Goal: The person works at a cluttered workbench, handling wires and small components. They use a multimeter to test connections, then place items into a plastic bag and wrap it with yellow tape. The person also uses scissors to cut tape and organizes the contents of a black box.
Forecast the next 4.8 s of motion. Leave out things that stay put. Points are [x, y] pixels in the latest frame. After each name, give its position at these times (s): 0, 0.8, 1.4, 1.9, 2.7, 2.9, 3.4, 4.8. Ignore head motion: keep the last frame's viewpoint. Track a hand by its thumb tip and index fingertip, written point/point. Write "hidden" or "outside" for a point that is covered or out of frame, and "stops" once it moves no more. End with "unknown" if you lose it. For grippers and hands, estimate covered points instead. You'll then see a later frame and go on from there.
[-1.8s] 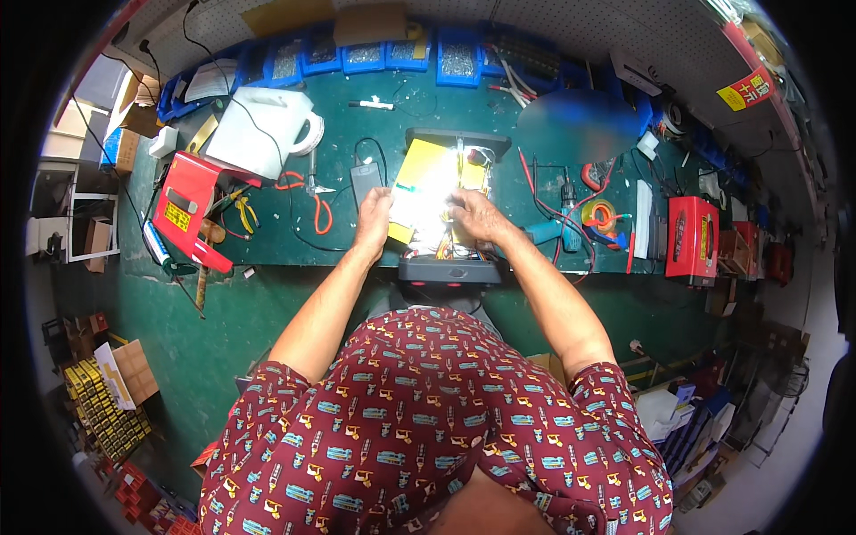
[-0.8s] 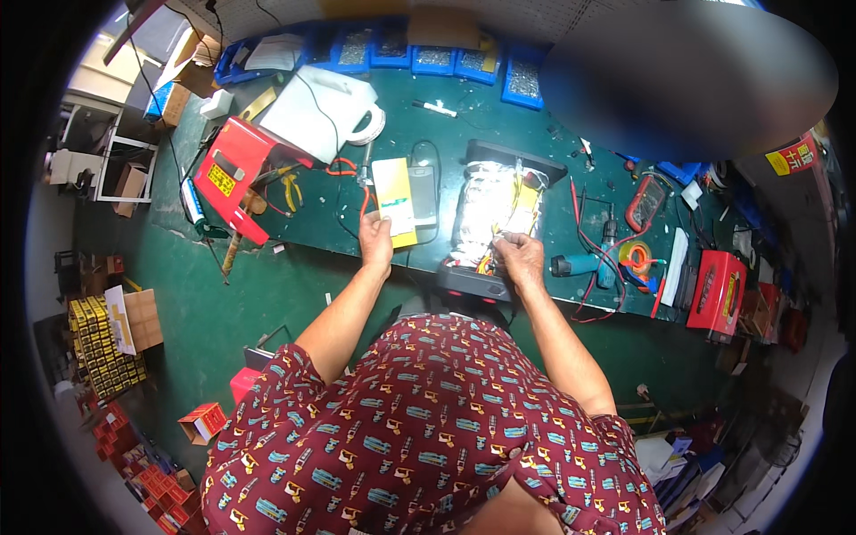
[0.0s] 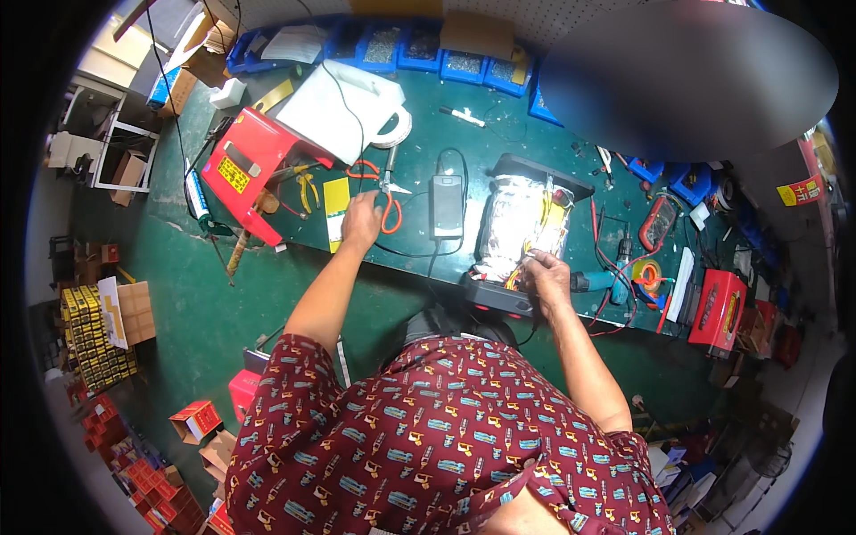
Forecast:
orange-handled scissors: [381, 187] [415, 231] [483, 277] [473, 243] [481, 222] [478, 237] [468, 251] hidden
left hand: [374, 207]/[370, 195] [400, 253]/[398, 243] [492, 283]/[486, 280] [466, 249]/[474, 229] [469, 229]/[474, 207] [470, 239]/[468, 220] [459, 255]/[463, 245] [473, 243]/[471, 224]
right hand: [526, 260]/[526, 253] [486, 242]/[490, 218] [512, 264]/[502, 257] [561, 243]/[531, 247] [554, 244]/[533, 250] [525, 263]/[523, 257] [514, 262]/[513, 255] [514, 226]/[478, 209]

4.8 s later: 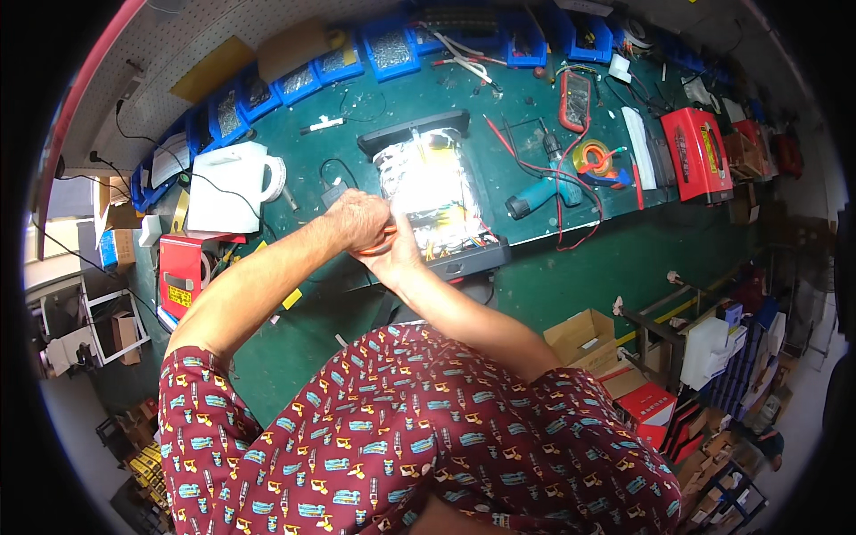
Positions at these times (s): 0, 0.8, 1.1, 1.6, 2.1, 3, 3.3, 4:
yellow and white flat board: [278, 272] [278, 272] [278, 272] [278, 272] [261, 274] [332, 194] [348, 199] [367, 207]
orange-handled scissors: hidden [374, 245] [297, 210] [298, 170] [303, 164] stops
left hand: [383, 235]/[373, 218] [378, 231]/[372, 219] [312, 219]/[306, 215] [292, 185]/[283, 178] [306, 271]/[276, 276] [383, 222]/[358, 212] [390, 225]/[362, 213] [403, 233]/[380, 220]
right hand: [402, 199]/[368, 203] [383, 201]/[366, 194] [420, 227]/[423, 212] [430, 222]/[424, 210] [445, 219]/[439, 205] [439, 203]/[440, 192] [428, 221]/[421, 209] [421, 227]/[414, 219]

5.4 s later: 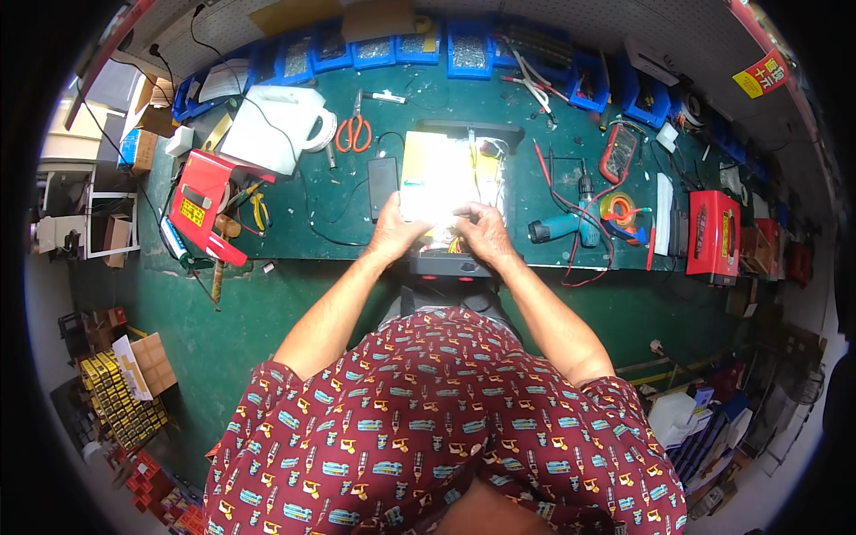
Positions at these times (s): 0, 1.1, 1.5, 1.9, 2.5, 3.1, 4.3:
yellow and white flat board: [424, 179] [443, 198] [444, 197] [447, 198] [443, 195] [452, 194] [442, 193]
left hand: [431, 220]/[419, 198] [425, 231]/[424, 208] [425, 232]/[429, 206] [430, 235]/[438, 209] [428, 231]/[434, 204] [431, 229]/[440, 202] [425, 222]/[427, 204]
right hand: [456, 225]/[450, 214] [455, 218]/[462, 209] [455, 218]/[463, 211] [456, 218]/[463, 215] [453, 219]/[459, 214] [454, 218]/[460, 216] [471, 221]/[472, 207]

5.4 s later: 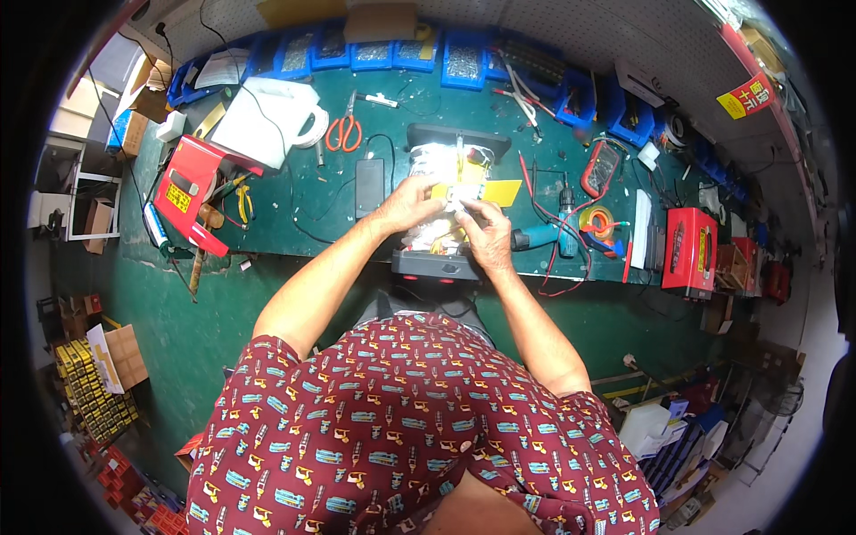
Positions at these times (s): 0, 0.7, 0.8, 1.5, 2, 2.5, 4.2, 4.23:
yellow and white flat board: [471, 193] [476, 188] [480, 185] [488, 197] [495, 206] [498, 211] stops
left hand: [443, 205]/[456, 190] [464, 179]/[467, 178] [472, 177]/[475, 179] [481, 194]/[482, 199] [488, 200]/[490, 203] [492, 206]/[498, 205] [487, 209]/[495, 211] [485, 209]/[494, 211]
right hand: [461, 218]/[465, 203] [478, 215]/[484, 199] [479, 210]/[485, 195] [497, 212]/[503, 204] [500, 220]/[506, 213] [503, 224]/[510, 218] [501, 221]/[510, 206] [499, 220]/[508, 203]

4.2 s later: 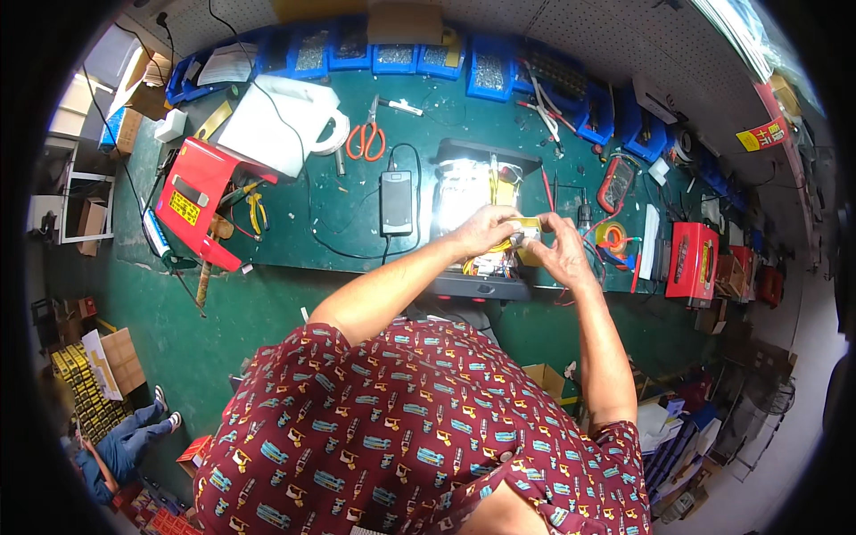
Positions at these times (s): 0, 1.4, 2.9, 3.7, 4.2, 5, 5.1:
yellow and white flat board: [527, 233] [517, 226] [502, 232] [500, 234] [500, 235] [530, 245] [530, 245]
left hand: [516, 228]/[523, 230] [350, 245]/[347, 242] [485, 220]/[478, 219] [486, 217]/[474, 217] [483, 219]/[471, 213] [518, 214]/[511, 221] [512, 214]/[504, 219]
right hand: [531, 241]/[538, 223] [531, 252]/[533, 242] [503, 221]/[498, 205] [500, 222]/[492, 208] [500, 223]/[493, 206] [522, 215]/[516, 211] [515, 216]/[508, 215]

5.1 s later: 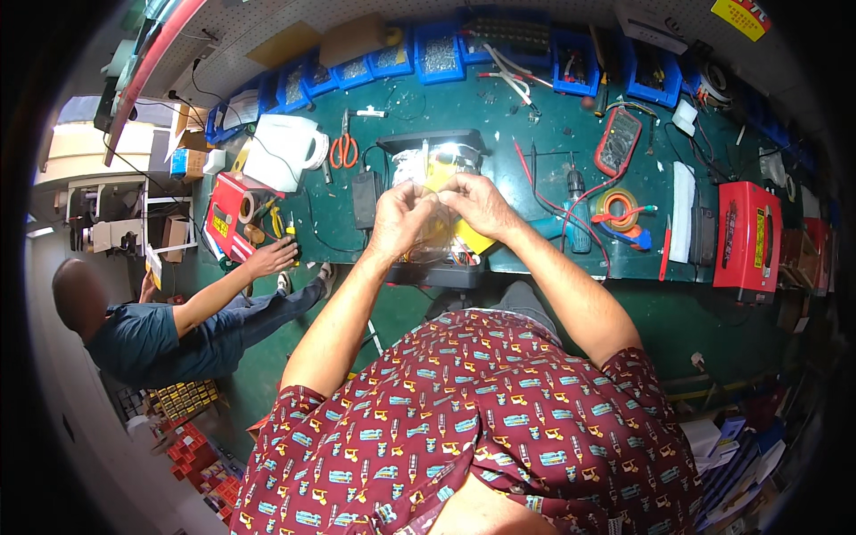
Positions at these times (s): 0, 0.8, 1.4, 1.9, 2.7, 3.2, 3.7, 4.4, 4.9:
left hand: [435, 198]/[430, 204] [430, 202]/[418, 203] [433, 203]/[421, 206] [421, 214]/[414, 204] [420, 260]/[420, 239] [394, 270]/[389, 254] [360, 254]/[357, 248] [374, 171]/[373, 165] [397, 100]/[398, 96]
right hand: [444, 199]/[440, 199] [455, 203]/[450, 193] [451, 208]/[446, 195] [465, 222]/[459, 207] [493, 231]/[487, 220] [499, 229]/[498, 220] [526, 233]/[537, 227] [527, 355]/[526, 353] [501, 404]/[502, 408]

